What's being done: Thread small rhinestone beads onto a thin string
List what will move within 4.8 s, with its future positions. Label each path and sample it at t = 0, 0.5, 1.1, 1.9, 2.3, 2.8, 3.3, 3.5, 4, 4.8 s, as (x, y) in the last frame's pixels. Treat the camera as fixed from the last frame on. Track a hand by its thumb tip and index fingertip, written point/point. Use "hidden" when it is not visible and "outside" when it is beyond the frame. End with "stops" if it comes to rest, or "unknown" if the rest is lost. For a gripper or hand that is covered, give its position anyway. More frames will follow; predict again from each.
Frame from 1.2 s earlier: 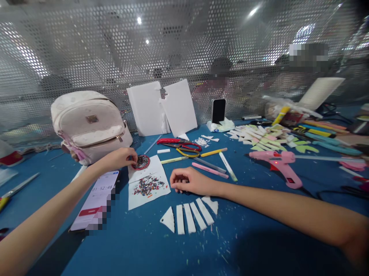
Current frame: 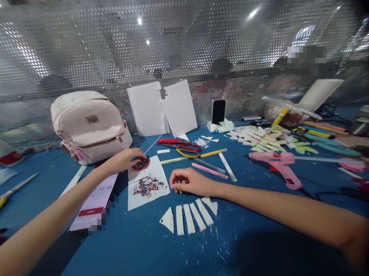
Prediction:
left hand: (140, 159)/(147, 160) (135, 158)/(144, 155) (130, 156)/(143, 151) (137, 157)/(147, 152) (137, 155)/(146, 151) (134, 155)/(141, 153) (135, 155)/(143, 153) (136, 156)/(144, 154) (134, 155)/(137, 156) (135, 155)/(141, 157)

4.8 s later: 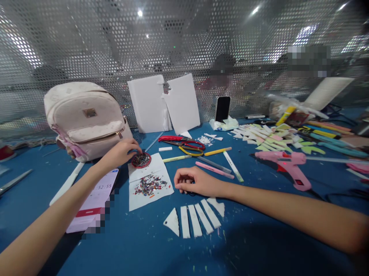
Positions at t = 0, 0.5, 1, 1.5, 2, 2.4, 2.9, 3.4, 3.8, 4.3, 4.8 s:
thin string: hidden hidden hidden hidden hidden hidden hidden hidden (181, 167) (181, 174) (180, 182)
left hand: (136, 152)/(142, 155) (141, 155)/(142, 158) (141, 155)/(141, 158) (138, 152)/(139, 155) (139, 155)/(140, 157) (141, 155)/(141, 158) (139, 155)/(140, 158) (139, 148)/(139, 148) (176, 169)/(177, 167) (169, 187)/(171, 189) (169, 189)/(169, 186)
right hand: (175, 188)/(176, 188) (176, 188)/(177, 188) (176, 188)/(177, 188) (176, 188)/(177, 188) (175, 188)/(177, 188) (175, 188)/(177, 187) (175, 187)/(177, 188) (175, 187)/(177, 187) (180, 169)/(183, 170) (183, 174)/(184, 175) (183, 183)/(185, 185)

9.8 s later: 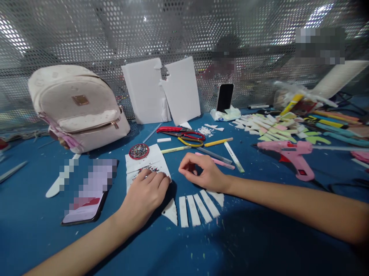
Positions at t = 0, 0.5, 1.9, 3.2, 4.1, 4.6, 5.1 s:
thin string: (178, 171) (177, 171) (179, 171) (177, 171) (176, 173) (175, 177) (174, 180)
left hand: (162, 183)/(166, 183) (163, 181)/(165, 183) (166, 177)/(166, 179) (165, 179)/(166, 174) (165, 179)/(166, 178) (166, 179)/(167, 182) (169, 181)/(170, 183)
right hand: (181, 171)/(182, 173) (181, 171)/(182, 173) (182, 172)/(183, 174) (180, 171)/(182, 173) (180, 173)/(182, 175) (179, 177)/(179, 178) (178, 180)/(178, 182)

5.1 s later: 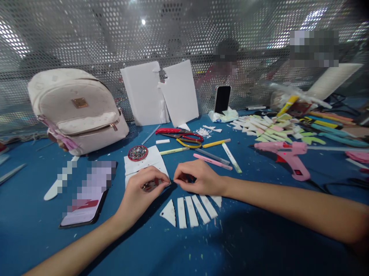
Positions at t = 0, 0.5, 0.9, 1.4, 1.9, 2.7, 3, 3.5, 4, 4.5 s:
left hand: (168, 182)/(169, 184) (170, 186)/(167, 181) (173, 201)/(181, 205) (171, 199)/(180, 203) (137, 170)/(135, 173) (141, 173)/(144, 176) (140, 162)/(144, 166) (142, 170)/(150, 165) (143, 173)/(151, 169) (138, 175)/(151, 170)

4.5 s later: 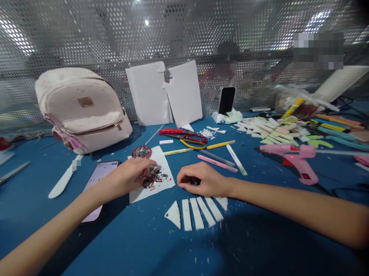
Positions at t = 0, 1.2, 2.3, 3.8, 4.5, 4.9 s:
thin string: (176, 186) (177, 186) (177, 185) (183, 182) (181, 181) (181, 180)
left hand: (143, 175)/(156, 170) (146, 175)/(154, 174) (145, 170)/(153, 167) (172, 184)/(168, 180) (170, 182)/(166, 177) (171, 182)/(167, 177)
right hand: (181, 185)/(181, 187) (182, 185)/(181, 188) (181, 186)/(181, 187) (187, 182)/(188, 184) stops

